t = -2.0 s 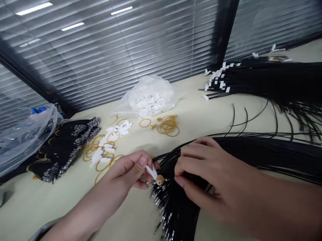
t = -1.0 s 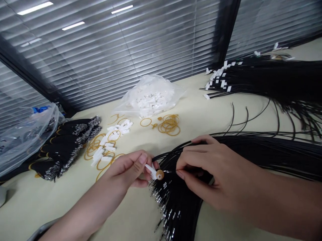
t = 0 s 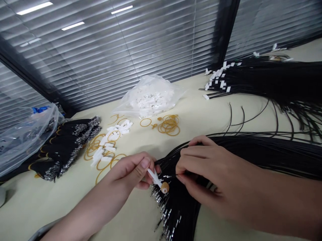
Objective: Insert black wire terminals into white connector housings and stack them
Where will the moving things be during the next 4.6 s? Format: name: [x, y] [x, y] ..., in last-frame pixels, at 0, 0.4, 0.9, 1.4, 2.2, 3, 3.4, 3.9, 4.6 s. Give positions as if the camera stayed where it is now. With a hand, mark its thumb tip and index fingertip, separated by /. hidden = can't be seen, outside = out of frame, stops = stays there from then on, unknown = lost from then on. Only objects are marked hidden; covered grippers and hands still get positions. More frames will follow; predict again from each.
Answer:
amber lollipop on white stick: [159, 181] [161, 184] [162, 183] [162, 182] [166, 184] [165, 180] [157, 171] [159, 168] [161, 168]
white connector housing with black wires: [155, 178] [157, 179] [157, 178] [157, 177] [159, 182] [160, 185] [150, 181] [150, 174] [148, 177]
black wire with metal terminal: hidden hidden hidden hidden hidden hidden [171, 171] [170, 170] [164, 177]
left hand: [158, 159]/[159, 180] [158, 160]/[160, 182] [156, 160]/[158, 181] [156, 157]/[158, 179] [157, 158]/[157, 182] [152, 159]/[154, 182] [151, 158]/[151, 175] [151, 152]/[156, 170] [150, 153]/[152, 174]
right hand: [183, 172]/[182, 185] [183, 174]/[184, 186] [184, 176]/[186, 187] [182, 171]/[184, 181] [178, 174]/[181, 186] [177, 167]/[180, 180] [176, 170]/[180, 181] [175, 169]/[178, 179] [173, 172]/[176, 185]

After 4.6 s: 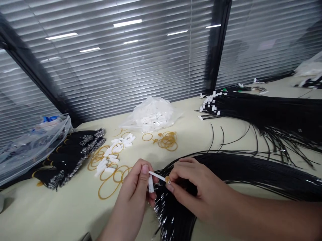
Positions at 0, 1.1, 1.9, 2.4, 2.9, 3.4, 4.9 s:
amber lollipop on white stick: [162, 177] [165, 183] [157, 172] [152, 164] [160, 177] [167, 183] [168, 188]
white connector housing with black wires: [151, 184] [151, 185] [147, 179] [145, 173] [151, 182] [155, 186] [154, 190]
black wire with metal terminal: hidden hidden hidden hidden [168, 182] [165, 190] [162, 191]
left hand: [153, 163]/[154, 182] [152, 164]/[155, 180] [144, 159]/[148, 175] [141, 154]/[145, 170] [148, 160]/[152, 177] [152, 163]/[157, 182] [151, 164]/[159, 181]
right hand: [172, 181]/[173, 192] [166, 185]/[170, 197] [176, 184]/[168, 192] [184, 208]/[179, 219] [175, 182]/[175, 190] [172, 187]/[174, 194] [168, 190]/[172, 201]

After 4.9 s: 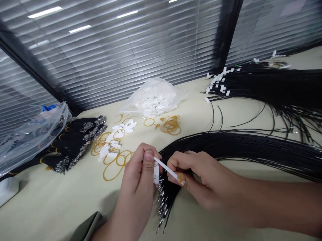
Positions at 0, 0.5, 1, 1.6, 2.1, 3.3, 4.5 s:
amber lollipop on white stick: [171, 171] [175, 181] [180, 184] [152, 153] [145, 151] [147, 142] [193, 103]
white connector housing with black wires: [156, 174] [158, 177] [162, 180] [149, 164] [146, 162] [162, 113] [236, 26]
black wire with metal terminal: [165, 174] [166, 179] [167, 182] hidden hidden hidden hidden
left hand: [152, 148]/[161, 165] [153, 150]/[161, 170] [157, 152]/[165, 170] [150, 146]/[152, 159] [149, 145]/[148, 154] [143, 122]/[153, 142] [174, 100]/[192, 101]
right hand: [171, 173]/[176, 184] [176, 180]/[176, 194] [180, 185]/[181, 196] [172, 181]/[175, 185] [179, 182]/[176, 184] [174, 132]/[183, 135] [215, 67]/[204, 91]

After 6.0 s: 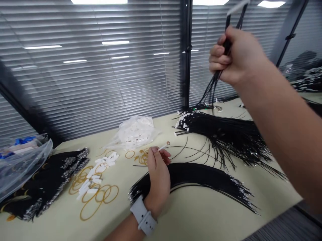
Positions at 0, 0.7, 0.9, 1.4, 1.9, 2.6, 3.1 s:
amber lollipop on white stick: [164, 146] [124, 153] [111, 158] [96, 164] [86, 168] [105, 173] [116, 177]
white connector housing: hidden hidden hidden hidden hidden [128, 194] [148, 230]
single black wire: hidden [172, 150] [164, 160] [152, 167] [151, 168] stops
left hand: [156, 146]/[164, 154] [125, 153]/[125, 161] [114, 159]/[111, 168] [95, 163]/[97, 171] [83, 168]/[85, 177] [101, 174]/[103, 182] [111, 175]/[112, 185]
right hand: [224, 37]/[222, 47] [184, 145]/[181, 142] [176, 155]/[173, 152] [167, 165]/[165, 171] [112, 169]/[112, 163] [136, 194]/[140, 195] [160, 228]/[153, 234]

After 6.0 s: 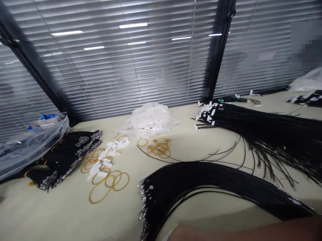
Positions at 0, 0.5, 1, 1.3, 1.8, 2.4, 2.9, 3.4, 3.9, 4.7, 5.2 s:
white connector housing: hidden outside outside [170, 238] [156, 188] [130, 163] [132, 172] [132, 172] [132, 173] [133, 180] [145, 180]
single black wire: [162, 160] [162, 160] [154, 154] [149, 150] [164, 153] [157, 160] [157, 168] [157, 168] [158, 169] [156, 173] [155, 179]

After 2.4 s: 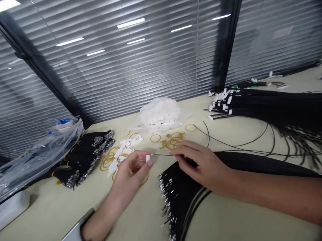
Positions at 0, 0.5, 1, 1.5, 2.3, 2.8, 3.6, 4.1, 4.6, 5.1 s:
white connector housing: [148, 159] [152, 168] [152, 168] [152, 169] [153, 176] [166, 175] [158, 164] [159, 168] [160, 171] [161, 171]
single black wire: [174, 155] [172, 164] [172, 164] [174, 165] [172, 169] [173, 175] [184, 154] [181, 151] stops
left hand: [155, 159]/[151, 159] [160, 169]/[153, 166] [159, 168]/[153, 166] [161, 170]/[152, 169] [168, 180]/[151, 180] [164, 176]/[174, 179] [161, 167]/[162, 168] [162, 169]/[162, 169] stops
right hand: [178, 157]/[169, 158] [179, 165]/[173, 170] [179, 166]/[174, 168] [179, 165]/[177, 168] [178, 169]/[176, 172] [174, 174]/[176, 176] [186, 181]/[183, 187] [177, 165]/[175, 170] [178, 164]/[177, 170] [180, 167]/[182, 173]

